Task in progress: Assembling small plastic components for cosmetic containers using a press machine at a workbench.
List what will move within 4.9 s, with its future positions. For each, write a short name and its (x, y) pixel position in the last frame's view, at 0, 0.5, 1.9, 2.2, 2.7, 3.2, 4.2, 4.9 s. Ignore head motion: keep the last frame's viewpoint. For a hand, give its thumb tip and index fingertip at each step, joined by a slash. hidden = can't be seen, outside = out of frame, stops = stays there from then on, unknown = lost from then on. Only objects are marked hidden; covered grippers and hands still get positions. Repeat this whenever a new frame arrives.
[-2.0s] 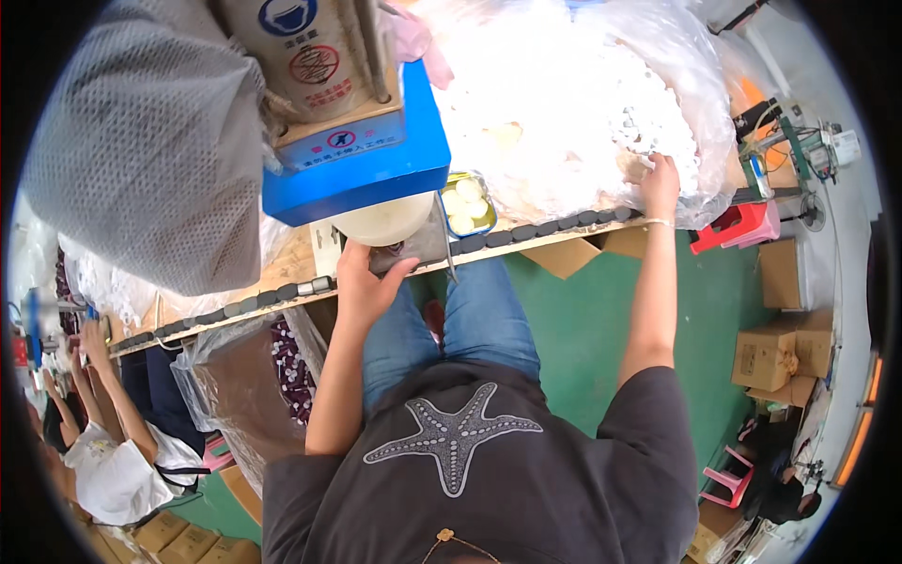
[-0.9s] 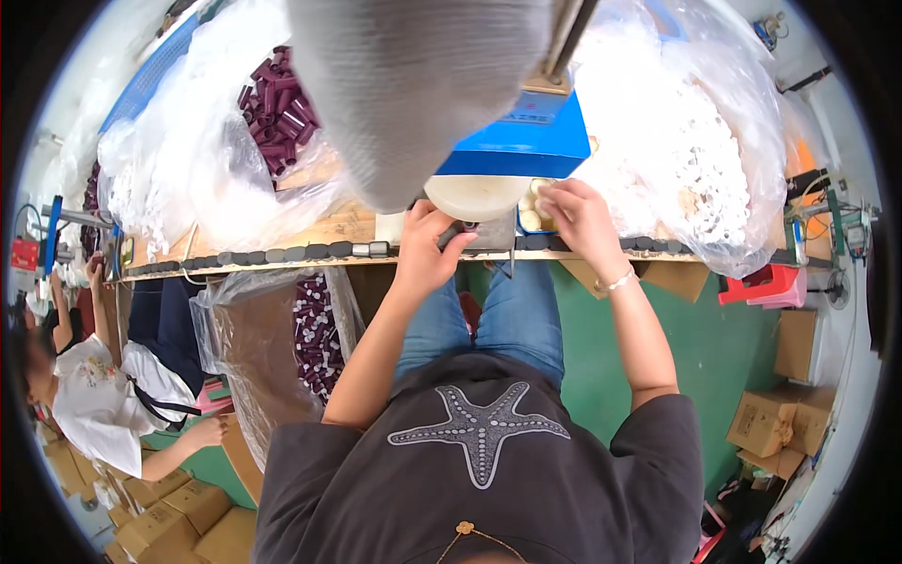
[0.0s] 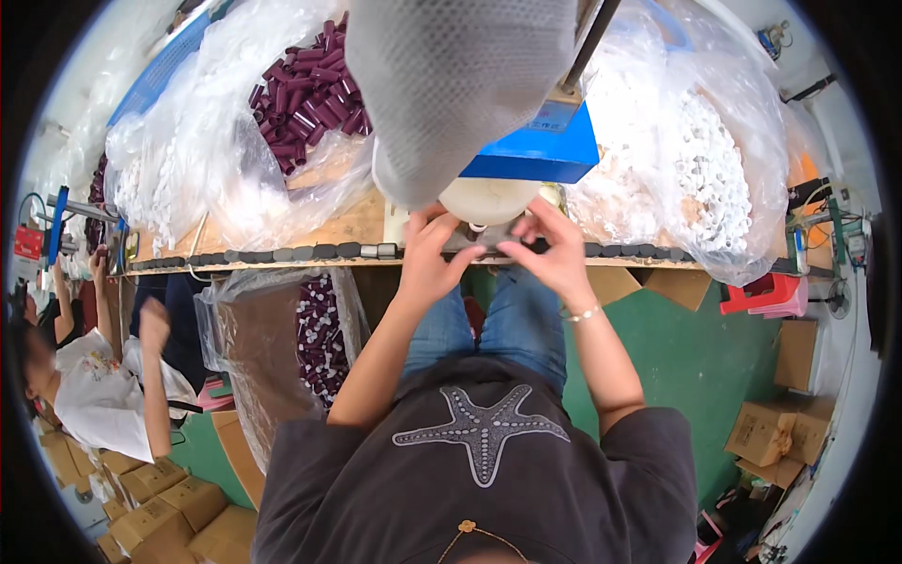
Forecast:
purple plastic tube: hidden hidden (348, 189) (409, 222) (457, 236) (467, 232) (469, 233) hidden
left hand: (471, 248)/(467, 218) (480, 243)/(467, 215) (346, 200)/(341, 174) (413, 232)/(407, 205) (473, 238)/(470, 220) (479, 240)/(471, 212) (473, 243)/(475, 222) (445, 250)/(432, 215)
right hand: (510, 240)/(514, 220) (605, 162)/(602, 157) (473, 239)/(486, 239) (481, 244)/(486, 228) (674, 226)/(679, 219) (694, 217)/(692, 205) (492, 222)/(492, 208) (566, 234)/(569, 209)

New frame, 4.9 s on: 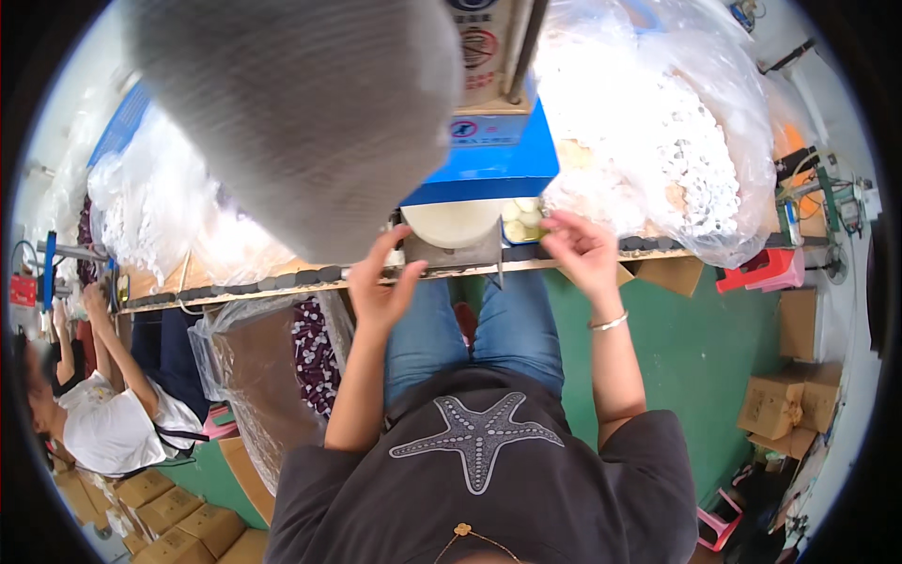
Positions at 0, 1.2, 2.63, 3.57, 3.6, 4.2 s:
purple plastic tube: hidden hidden hidden (304, 208) (307, 206) (362, 241)
white plastic insert: hidden (606, 203) (607, 205) (507, 233) (495, 236) (457, 241)
clear plastic bag of purple tubes: (264, 155) (264, 155) (284, 136) (260, 185) stops
left hand: (425, 265)/(408, 232) (305, 364)/(300, 361) (224, 127)/(220, 138) (301, 218)/(290, 200) (303, 217)/(292, 200) (366, 252)/(350, 225)
right hand: (548, 236)/(549, 210) (600, 203)/(602, 192) (599, 208)/(606, 196) (523, 230)/(521, 223) (507, 234)/(507, 226) (458, 247)/(462, 237)

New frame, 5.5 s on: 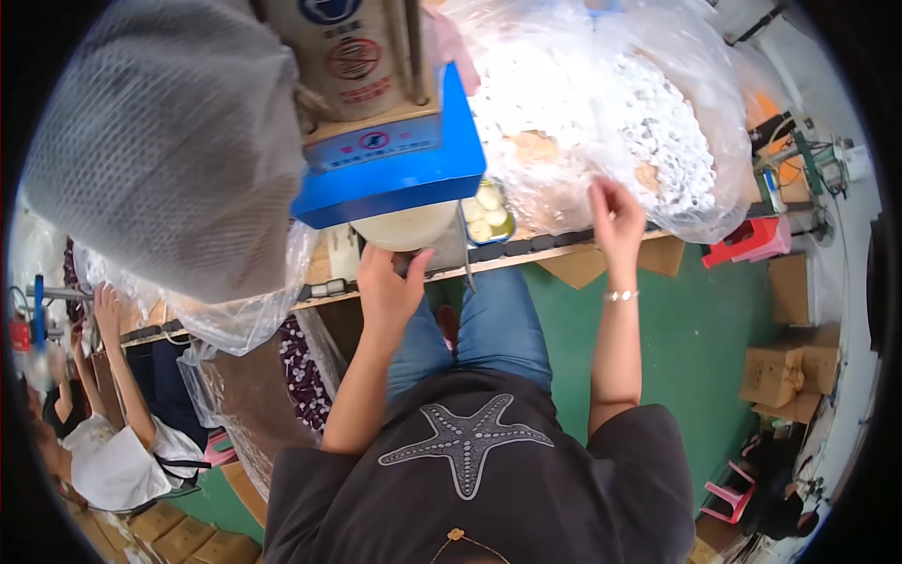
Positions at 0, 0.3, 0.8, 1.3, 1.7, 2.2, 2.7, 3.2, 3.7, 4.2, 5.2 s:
purple plastic tube: (404, 258) (403, 261) (399, 261) (410, 254) (413, 254) (413, 250) (413, 252) (362, 297) hidden hidden hidden
purple plastic tube: hidden hidden hidden hidden hidden hidden hidden hidden hidden (341, 261) (407, 250)
small white plastic ring: hidden hidden (586, 184) (501, 179) (464, 207) (418, 244) (413, 245) (369, 286) hidden hidden hidden
left hand: (423, 255)/(410, 236) (420, 255)/(406, 242) (416, 262)/(410, 243) (418, 261)/(413, 244) (419, 259)/(415, 240) (421, 259)/(414, 236) (401, 273)/(382, 245) (373, 310)/(362, 291) (246, 261)/(244, 247) (345, 268)/(328, 243) (413, 262)/(423, 242)
right hand: (591, 190)/(592, 183) (659, 162)/(662, 155) (576, 175)/(578, 170) (504, 201)/(507, 197) (438, 233)/(440, 212) (426, 255)/(428, 237) (573, 145)/(574, 138) (573, 144)/(572, 135) (426, 238)/(429, 229) (420, 261)/(428, 249) (579, 238)/(580, 227)

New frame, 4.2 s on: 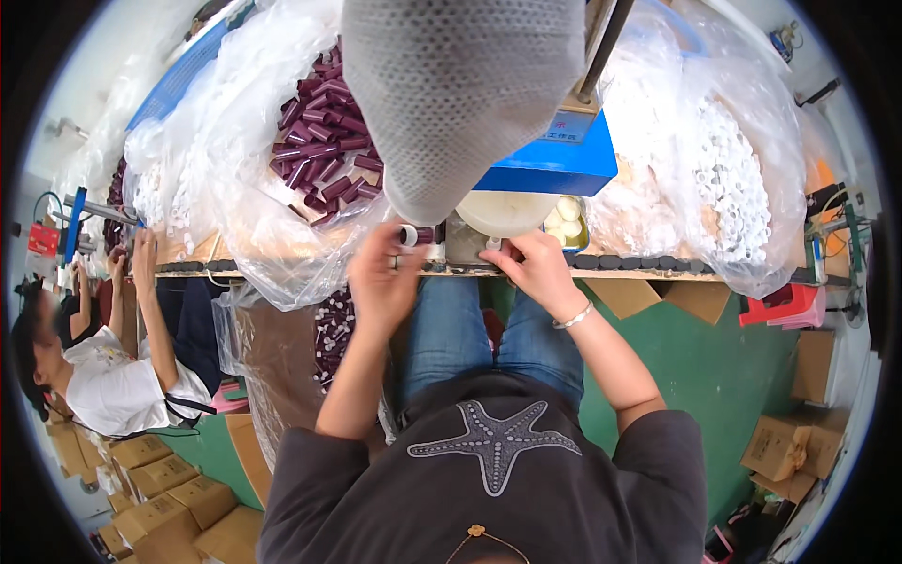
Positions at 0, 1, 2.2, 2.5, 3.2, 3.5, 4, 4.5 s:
purple plastic tube: (417, 235) (479, 241) (471, 244) (483, 241) (485, 241) (481, 240) (475, 237) hidden
small white plastic ring: hidden hidden (654, 208) (569, 205) (493, 236) (486, 235) (475, 233) hidden
left hand: (420, 243)/(408, 215) (483, 254)/(497, 236) (488, 251)/(482, 230) (492, 250)/(489, 228) (494, 251)/(489, 226) (480, 267)/(459, 227) (488, 243)/(478, 221) (335, 359)/(323, 354)
right hand: (491, 254)/(502, 244) (642, 264)/(645, 254) (644, 195)/(644, 190) (574, 211)/(577, 209) (493, 248)/(498, 232) (588, 226)/(592, 203) (588, 164)/(587, 149) (492, 247)/(496, 243)

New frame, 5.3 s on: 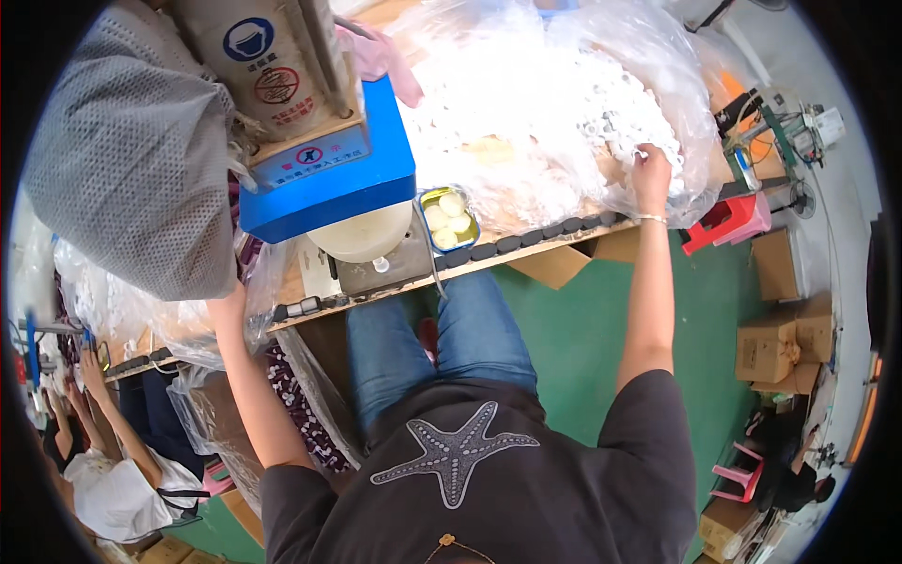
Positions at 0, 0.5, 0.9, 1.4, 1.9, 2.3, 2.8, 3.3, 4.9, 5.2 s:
purple plastic tube: hidden (320, 276) (362, 259) (384, 263) (385, 261) (385, 258) (384, 258) hidden hidden hidden
purple plastic tube: hidden hidden hidden hidden hidden hidden hidden hidden (206, 276) (280, 321)
small white plastic ring: hidden hidden hidden (466, 208) (425, 232) (388, 256) (384, 254) hidden hidden hidden
left hand: (230, 266)/(224, 248) (320, 285)/(311, 260) (371, 271)/(354, 247) (398, 268)/(386, 247) (398, 264)/(383, 247) (393, 263)/(380, 247) (390, 267)/(380, 246) (371, 290)/(349, 263) (212, 287)/(202, 278) (280, 344)/(266, 320)
right hand: (637, 156)/(639, 148) (617, 152)/(617, 142) (587, 146)/(586, 141) (469, 217)/(469, 216) (408, 238)/(408, 207) (395, 249)/(392, 220) (387, 261)/(397, 253) (499, 232)/(499, 211) (396, 263)/(400, 256) (395, 269)/(396, 259)

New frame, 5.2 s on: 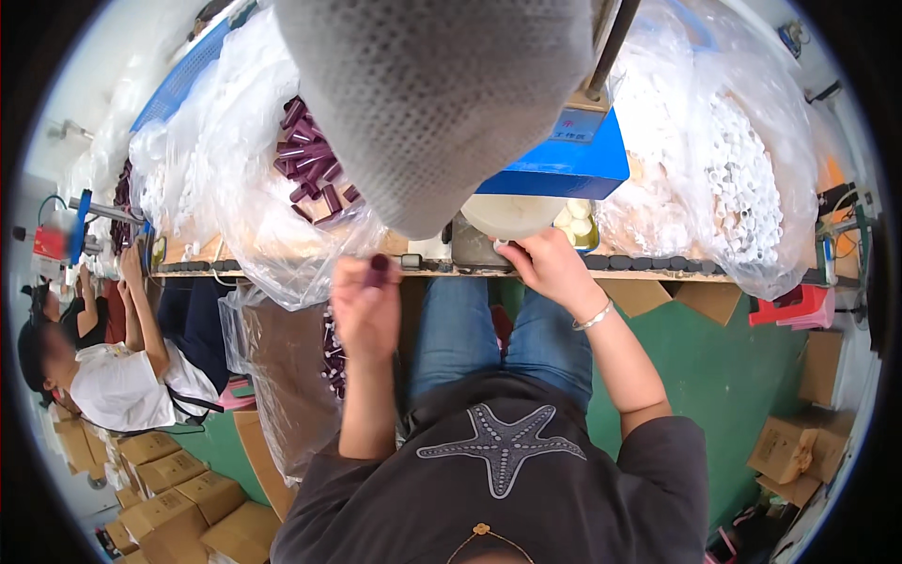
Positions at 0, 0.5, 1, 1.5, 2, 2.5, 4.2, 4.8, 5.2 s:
purple plastic tube: (376, 271) (468, 243) (490, 244) (493, 245) (470, 244) (475, 246) hidden (500, 243) hidden
left hand: (370, 294)/(361, 265) (482, 249)/(468, 213) (496, 256)/(493, 221) (507, 252)/(499, 232) (482, 250)/(483, 229) (484, 250)/(486, 233) (488, 268)/(477, 233) (508, 248)/(501, 232) (505, 242)/(500, 222)
right hand: (503, 252)/(507, 243) (550, 278)/(554, 249) (547, 287)/(550, 263) (563, 287)/(564, 264) (730, 232)/(734, 226) (723, 221)/(723, 221) (583, 257)/(589, 224) (619, 156)/(622, 153) (623, 155)/(624, 145)

